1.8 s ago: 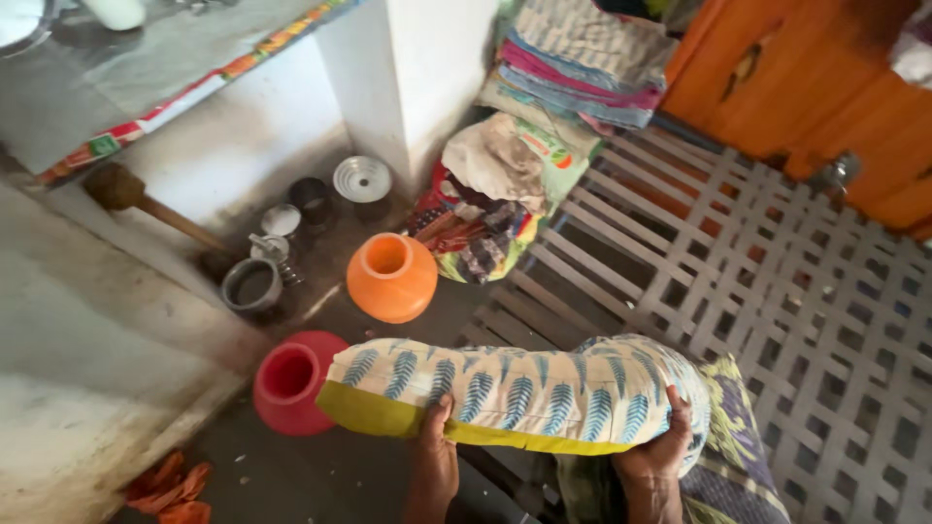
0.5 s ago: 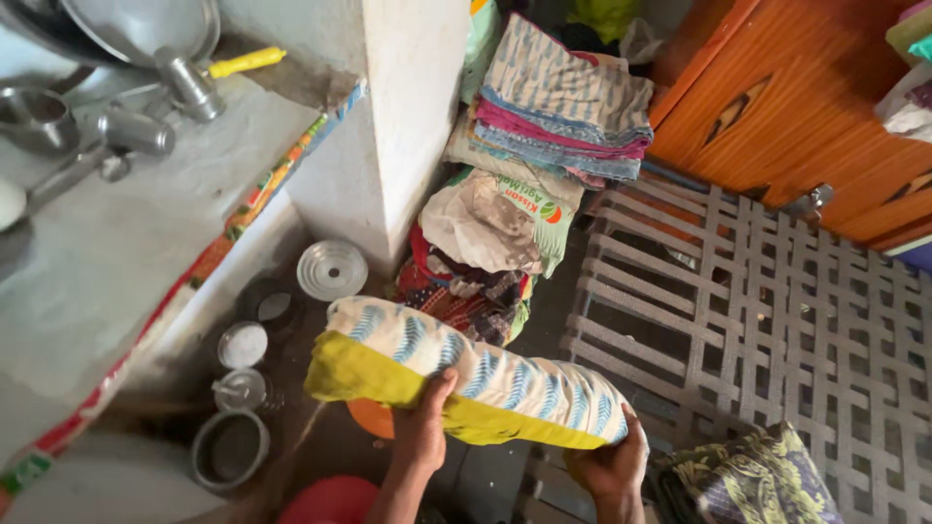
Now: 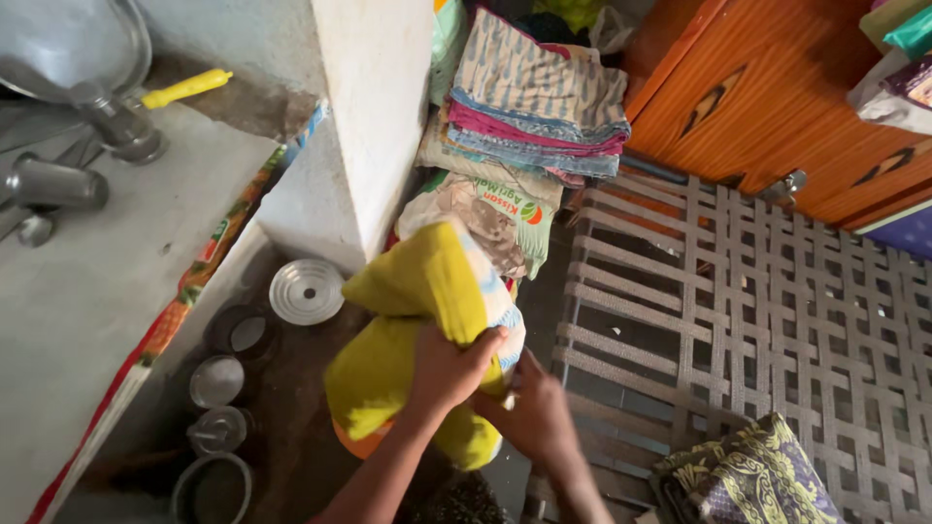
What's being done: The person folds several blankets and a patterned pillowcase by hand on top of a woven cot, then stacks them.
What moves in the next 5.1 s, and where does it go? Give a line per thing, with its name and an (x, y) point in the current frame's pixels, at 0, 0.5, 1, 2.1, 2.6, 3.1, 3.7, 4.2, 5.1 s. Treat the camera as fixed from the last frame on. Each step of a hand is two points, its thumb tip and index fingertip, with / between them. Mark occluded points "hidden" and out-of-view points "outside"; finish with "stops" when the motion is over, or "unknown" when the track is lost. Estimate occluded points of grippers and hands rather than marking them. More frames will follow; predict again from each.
white and blue patterned cloth with yellow backing: (430, 335) (452, 326) (540, 263) (534, 224) (513, 149) (503, 118) stops
left hand: (501, 333)/(495, 330) (478, 342)/(477, 330) (451, 273)/(465, 270) (497, 145)/(495, 129) (508, 114)/(500, 117) (512, 213)/(513, 216) (562, 306)/(562, 312) (613, 437)/(611, 444) outside
right hand: (475, 403)/(501, 354) (496, 283)/(494, 271) (574, 235)/(586, 207) (642, 158)/(648, 164) (595, 138)/(586, 147) (599, 260)/(592, 261) (627, 437)/(622, 434) outside outside

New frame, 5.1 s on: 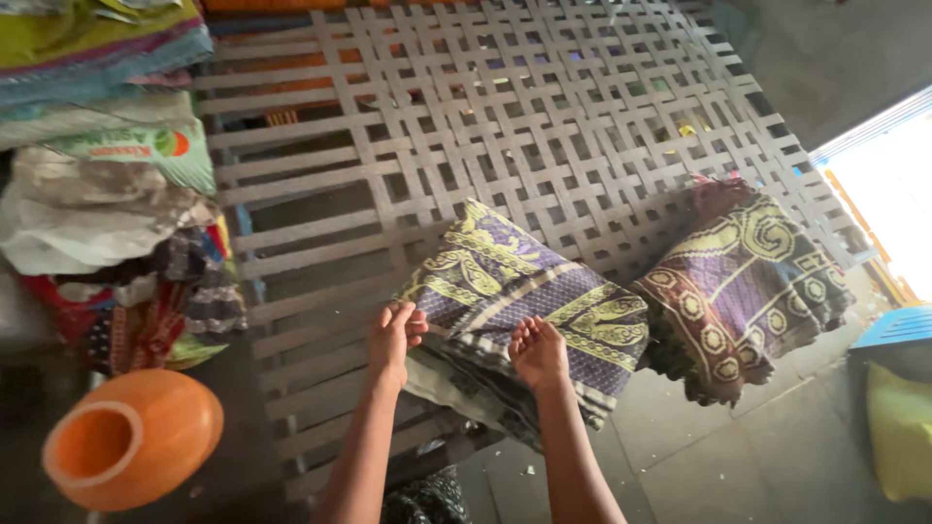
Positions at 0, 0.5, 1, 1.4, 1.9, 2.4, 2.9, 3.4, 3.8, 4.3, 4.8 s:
maroon and purple blanket with cream spiral and circles: (743, 291) (743, 291) (743, 291) (743, 291) (709, 308) (712, 305) (736, 318) (850, 362) (783, 385) (546, 470) (314, 492)
purple blanket with light green floral pattern: (517, 313) (513, 315) (499, 311) (503, 307) (506, 295) stops
left hand: (408, 305)/(413, 308) (525, 297)/(514, 296) (541, 363)/(539, 351) (592, 355)/(591, 351) (666, 292)/(668, 306) (661, 280)/(670, 313) (664, 291)/(655, 295) (740, 369)/(716, 354) (663, 435)/(625, 414) (455, 523)/outside outside
right hand: (537, 318)/(532, 323) (613, 338)/(612, 342) (653, 335)/(654, 342) (680, 306)/(679, 310) (683, 229)/(709, 249) (702, 248)/(712, 260) (786, 333)/(789, 310) (868, 364)/(852, 326) (813, 359)/(782, 314) (612, 377)/(580, 331) (466, 376)/(429, 332)

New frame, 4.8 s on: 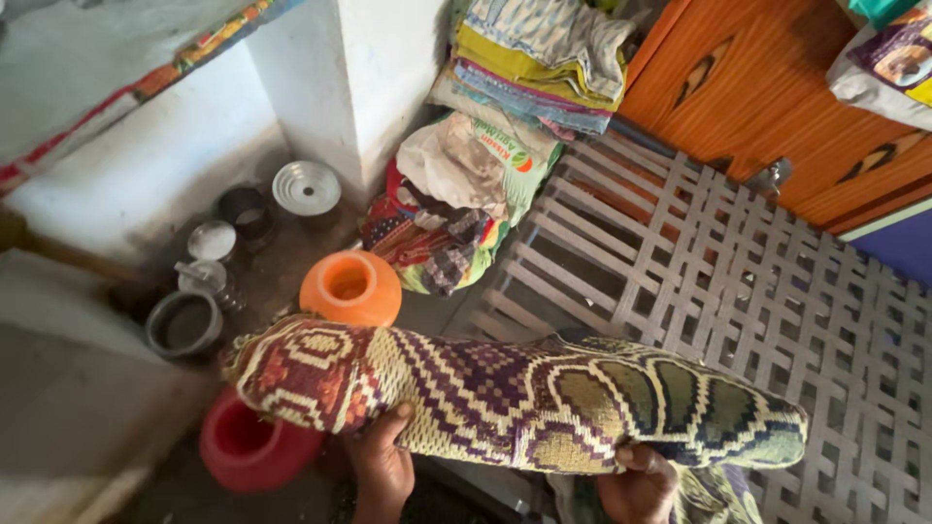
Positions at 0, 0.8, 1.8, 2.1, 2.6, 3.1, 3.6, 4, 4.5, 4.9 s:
maroon and purple blanket with cream spiral and circles: (513, 396) (465, 216) (519, 70) (532, 53) (516, 85) (514, 92) (528, 59) stops
left hand: (404, 407)/(374, 370) (378, 220)/(354, 195) (465, 40)/(451, 24) outside (475, 99)/(481, 62) (476, 99)/(480, 75) (512, 80)/(512, 80) (527, 135)/(528, 137) (540, 156)/(545, 176) (538, 208)/(541, 225)
right hand: (629, 455)/(623, 398) (551, 276)/(568, 242) (586, 117)/(598, 106) (609, 43)/(606, 47) (567, 126)/(590, 103) (570, 133)/(584, 115) (651, 178)/(642, 168) (637, 307)/(631, 297) (620, 365)/(615, 357) (627, 366)/(625, 360)

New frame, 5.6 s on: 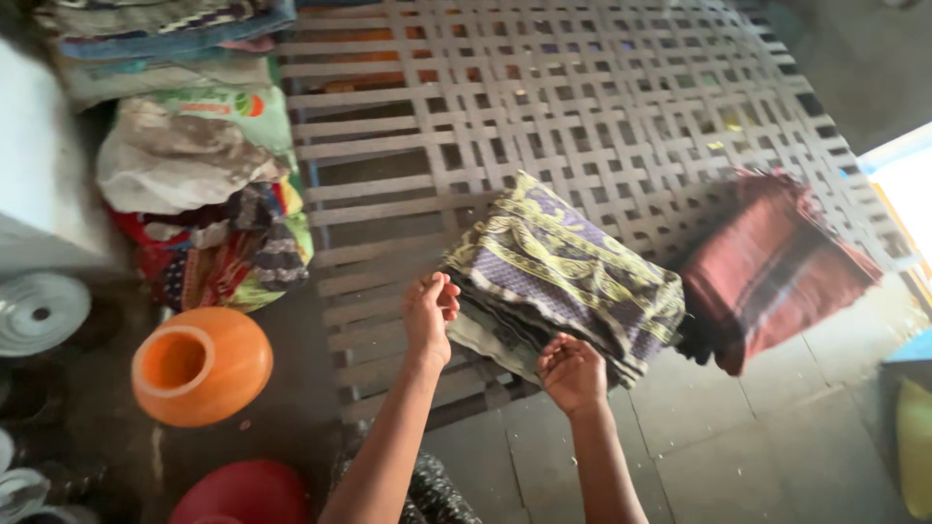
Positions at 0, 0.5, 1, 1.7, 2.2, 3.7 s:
red blanket with black stripes: (772, 274) (772, 274) (772, 274) (720, 285) (740, 300) (539, 247)
left hand: (438, 274)/(444, 281) (564, 272)/(568, 278) (676, 272)/(675, 279) (664, 297)/(642, 288) (798, 342)/(789, 327) (432, 346)/(421, 311)
right hand: (571, 338)/(565, 338) (654, 333)/(650, 333) (735, 306)/(731, 305) (738, 300)/(738, 301) (753, 249)/(752, 257) (620, 197)/(629, 181)

